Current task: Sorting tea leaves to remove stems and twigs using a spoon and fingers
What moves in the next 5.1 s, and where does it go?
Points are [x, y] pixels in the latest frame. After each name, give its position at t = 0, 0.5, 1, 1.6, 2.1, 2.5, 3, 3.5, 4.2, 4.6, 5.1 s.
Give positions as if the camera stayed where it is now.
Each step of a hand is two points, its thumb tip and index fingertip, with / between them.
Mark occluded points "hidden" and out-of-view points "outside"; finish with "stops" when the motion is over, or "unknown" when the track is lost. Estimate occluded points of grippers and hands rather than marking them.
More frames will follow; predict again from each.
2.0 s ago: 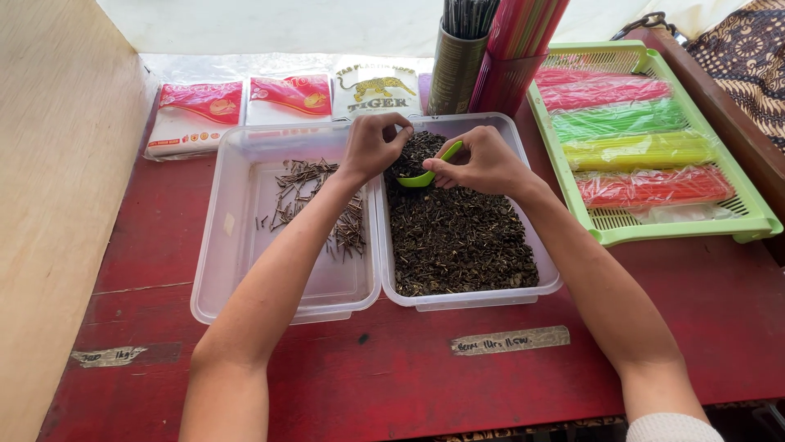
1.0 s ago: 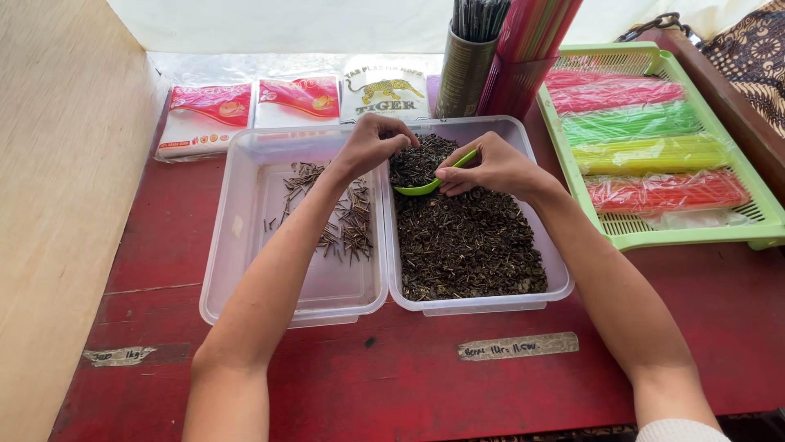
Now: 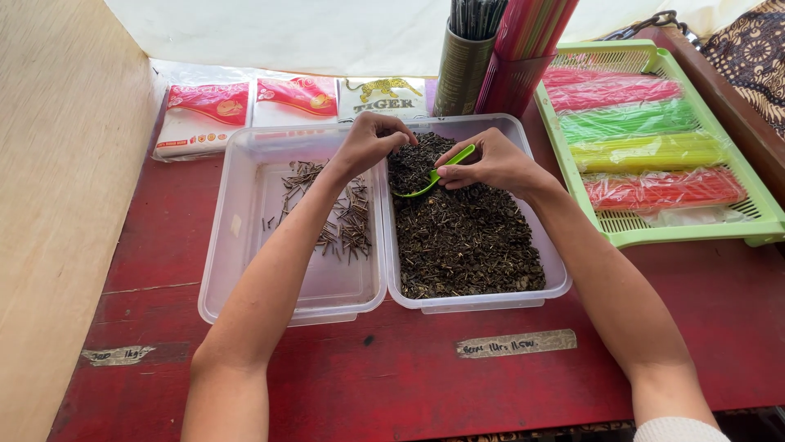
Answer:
green plastic spoon: [437, 176] [457, 138] [462, 129] [460, 131] [461, 130] [458, 130] [463, 121] [463, 112] [445, 173] [438, 178] [440, 179]
left hand: [407, 139]/[418, 141] [403, 124]/[410, 113] [408, 134]/[416, 113] [420, 127]/[426, 111] [435, 141]/[437, 135] [439, 138]/[444, 136] [431, 137]/[435, 136] [415, 122]/[421, 116] [421, 133]/[425, 131] stops
right hand: [437, 177]/[435, 169] [459, 132]/[458, 126] [470, 122]/[464, 117] [467, 125]/[462, 121] [466, 126]/[462, 121] [464, 125]/[459, 120] [471, 118]/[467, 109] [470, 111]/[462, 105] [448, 164]/[440, 146] [436, 170]/[435, 169] [440, 177]/[439, 178]

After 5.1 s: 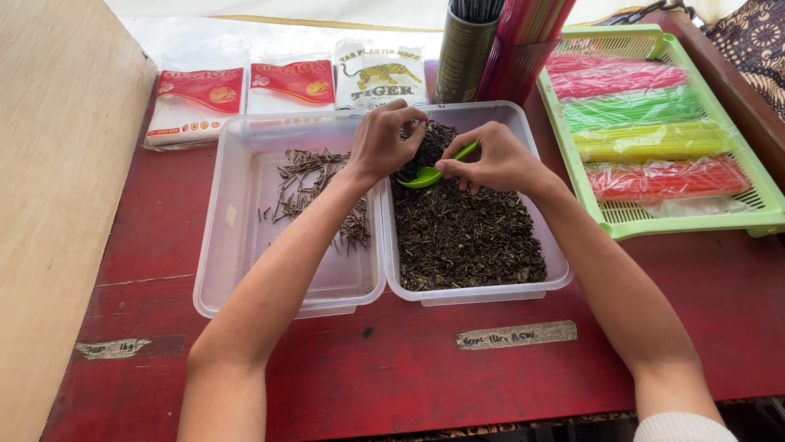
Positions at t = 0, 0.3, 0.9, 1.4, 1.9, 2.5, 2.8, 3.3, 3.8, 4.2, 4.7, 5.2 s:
green plastic spoon: [440, 169] [440, 165] [483, 129] [490, 104] [492, 102] [504, 131] [494, 127] [490, 115] [488, 119] [486, 122] [482, 125] [482, 127]
left hand: [424, 124]/[428, 120] [424, 126]/[430, 122] [424, 121]/[435, 115] [434, 128]/[437, 118] [435, 135]/[434, 132] [440, 145]/[441, 143] [440, 145]/[443, 140] [440, 138]/[437, 133] [437, 132]/[436, 125] [439, 138]/[441, 132] [439, 138]/[444, 129] [444, 145]/[453, 136]
right hand: [441, 167]/[439, 168] [447, 166]/[442, 164] [491, 131]/[489, 122] [492, 107]/[491, 100] [496, 99]/[500, 79] [509, 104]/[520, 97] [499, 109]/[509, 100] [498, 102]/[514, 95] [494, 106]/[509, 97] [492, 109]/[505, 101] [487, 113]/[499, 105] [485, 116]/[497, 108]

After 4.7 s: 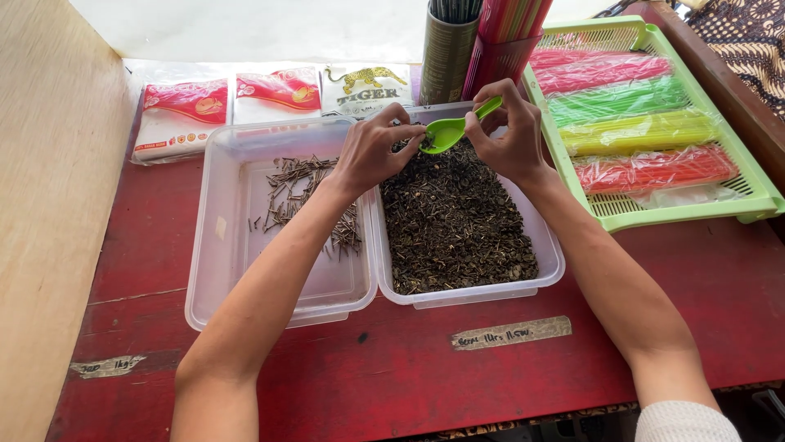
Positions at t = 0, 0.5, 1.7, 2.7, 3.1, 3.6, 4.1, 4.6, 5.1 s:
left hand: [422, 140]/[427, 130] [428, 146]/[437, 137] [427, 151]/[434, 136] [427, 151]/[431, 139] [423, 147]/[428, 140] [422, 144]/[426, 138] [430, 156]/[434, 148] stops

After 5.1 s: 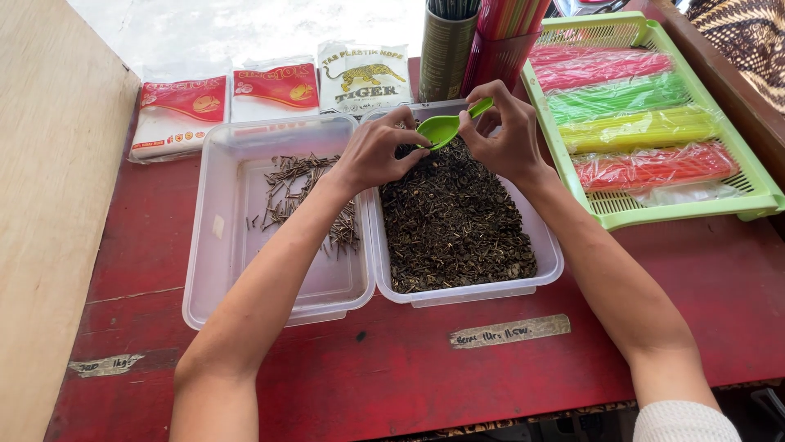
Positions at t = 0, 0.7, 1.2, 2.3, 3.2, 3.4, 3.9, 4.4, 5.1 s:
green plastic spoon: [457, 123] [457, 123] [458, 121] [462, 107] stops
thin brown tea stem: hidden [434, 144] [425, 146] [398, 108] hidden hidden hidden hidden hidden
left hand: [428, 154]/[430, 146] [423, 149]/[431, 147] [422, 152]/[422, 148] [396, 119]/[394, 121] [290, 189]/[291, 185] [297, 174]/[299, 174] [324, 161]/[319, 165] [388, 140]/[395, 140] [406, 126]/[418, 122]
right hand: [460, 112]/[471, 106] [465, 110]/[470, 102] [464, 110]/[469, 102] [463, 104]/[463, 75] stops

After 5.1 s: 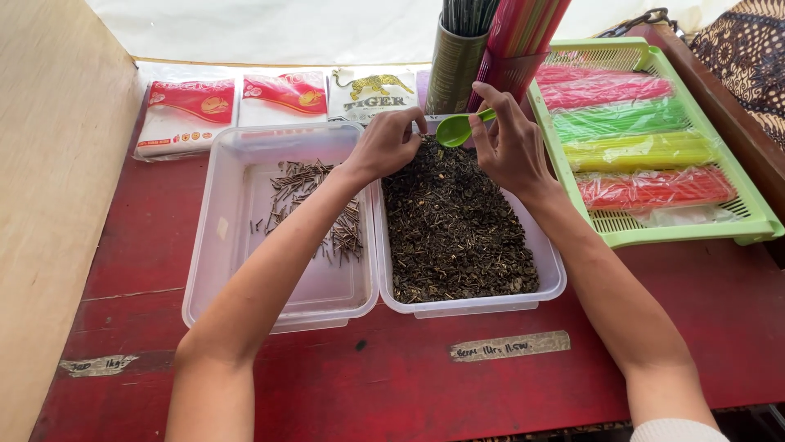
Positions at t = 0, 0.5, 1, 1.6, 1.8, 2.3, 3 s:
green plastic spoon: [469, 123] [473, 127] [482, 143] [436, 134] [442, 147] [509, 124] [481, 151]
left hand: [414, 137]/[426, 134] [405, 134]/[417, 131] [407, 137]/[418, 137] [394, 124]/[404, 116] [397, 127]/[407, 120] [405, 135]/[416, 135] [412, 146]/[427, 142]
right hand: [476, 117]/[476, 88] [479, 117]/[484, 100] [488, 147]/[483, 139] [452, 139]/[427, 124] [460, 148]/[431, 140] [517, 128]/[505, 119] [489, 156]/[492, 159]

